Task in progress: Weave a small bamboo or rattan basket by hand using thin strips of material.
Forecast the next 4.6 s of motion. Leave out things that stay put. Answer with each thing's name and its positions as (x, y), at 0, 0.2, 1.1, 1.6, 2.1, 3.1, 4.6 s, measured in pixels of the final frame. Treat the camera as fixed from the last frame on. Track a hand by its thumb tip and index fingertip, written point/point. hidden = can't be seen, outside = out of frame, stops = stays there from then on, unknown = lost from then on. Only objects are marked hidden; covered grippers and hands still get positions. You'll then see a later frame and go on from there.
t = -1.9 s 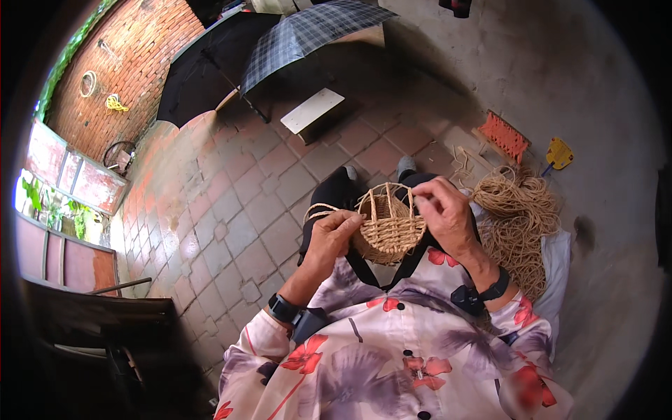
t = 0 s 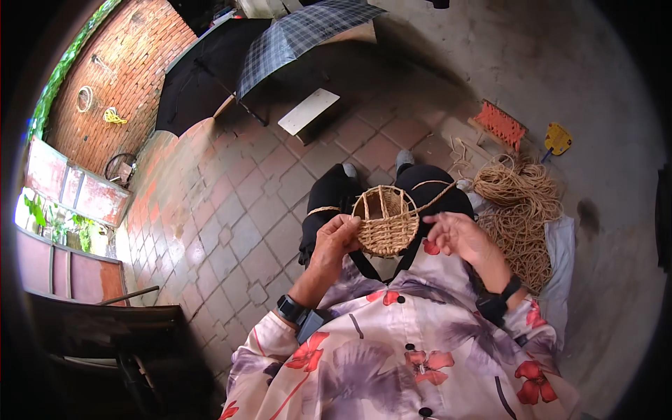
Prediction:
tan weaving strand: (438, 195) (431, 175) (413, 256) (426, 185) (430, 182) (448, 187) (443, 180)
left hand: (354, 217)/(352, 229) (356, 218)/(353, 229) (359, 218)/(357, 225) (365, 217)/(362, 212) (372, 219)/(371, 214) (396, 219)/(399, 212) (376, 203)/(380, 186)
right hand: (441, 224)/(427, 224) (440, 210)/(415, 212) (405, 220)/(397, 204) (423, 207)/(414, 216) (376, 198)/(372, 192) (436, 190)/(429, 187) (445, 201)/(443, 204)

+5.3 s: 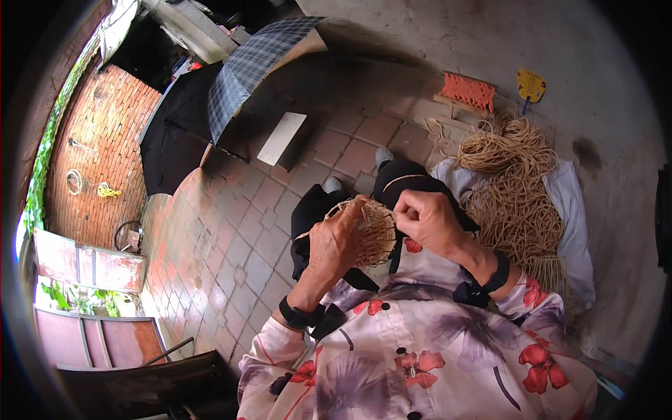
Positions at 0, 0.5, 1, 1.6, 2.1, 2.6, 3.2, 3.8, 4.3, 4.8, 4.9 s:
small woven basket: (370, 232) (366, 236) (369, 236) (371, 235) (358, 234) (356, 235) (349, 241) (353, 242) (347, 240) (353, 237) (355, 237)
tan weaving strand: (403, 177) (398, 179) (400, 179) (395, 180) (403, 176) (407, 179) (380, 188) (387, 185) (385, 179) (388, 185) (389, 184)
left hand: (352, 221)/(360, 200) (359, 223)/(372, 186) (365, 229)/(380, 192) (357, 226)/(366, 205) (317, 260)/(321, 253) (325, 247)/(320, 245) (328, 240)/(326, 232) (337, 241)/(345, 201) (322, 242)/(329, 217) (317, 248)/(319, 243) (319, 245)/(319, 242)
right hand: (396, 214)/(403, 214) (396, 222)/(396, 217) (387, 214)/(391, 209) (392, 210)/(397, 207) (372, 204)/(377, 204) (367, 202)/(372, 203) (354, 231)/(355, 227) (359, 231)/(353, 224) (373, 208)/(366, 203) (383, 227)/(369, 223) (383, 226)/(371, 223)

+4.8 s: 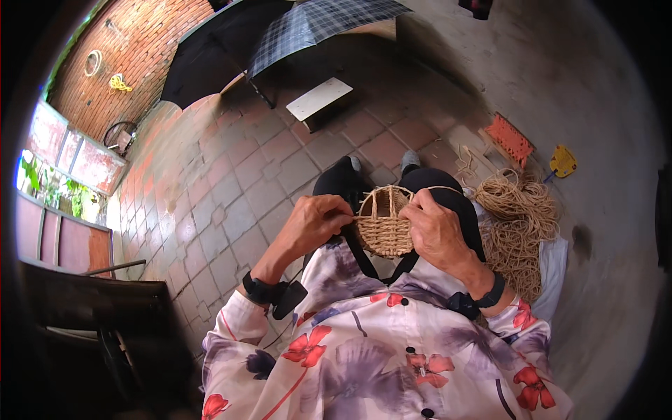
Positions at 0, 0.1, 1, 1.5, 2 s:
left hand: (344, 218)/(347, 213) (346, 216)/(346, 212) (363, 212)/(358, 210) (360, 212)/(360, 223) (363, 213)/(361, 216)
right hand: (416, 224)/(406, 214) (417, 223)/(409, 215) (439, 219)/(436, 214) (380, 212)/(375, 204) (369, 222)/(371, 210)

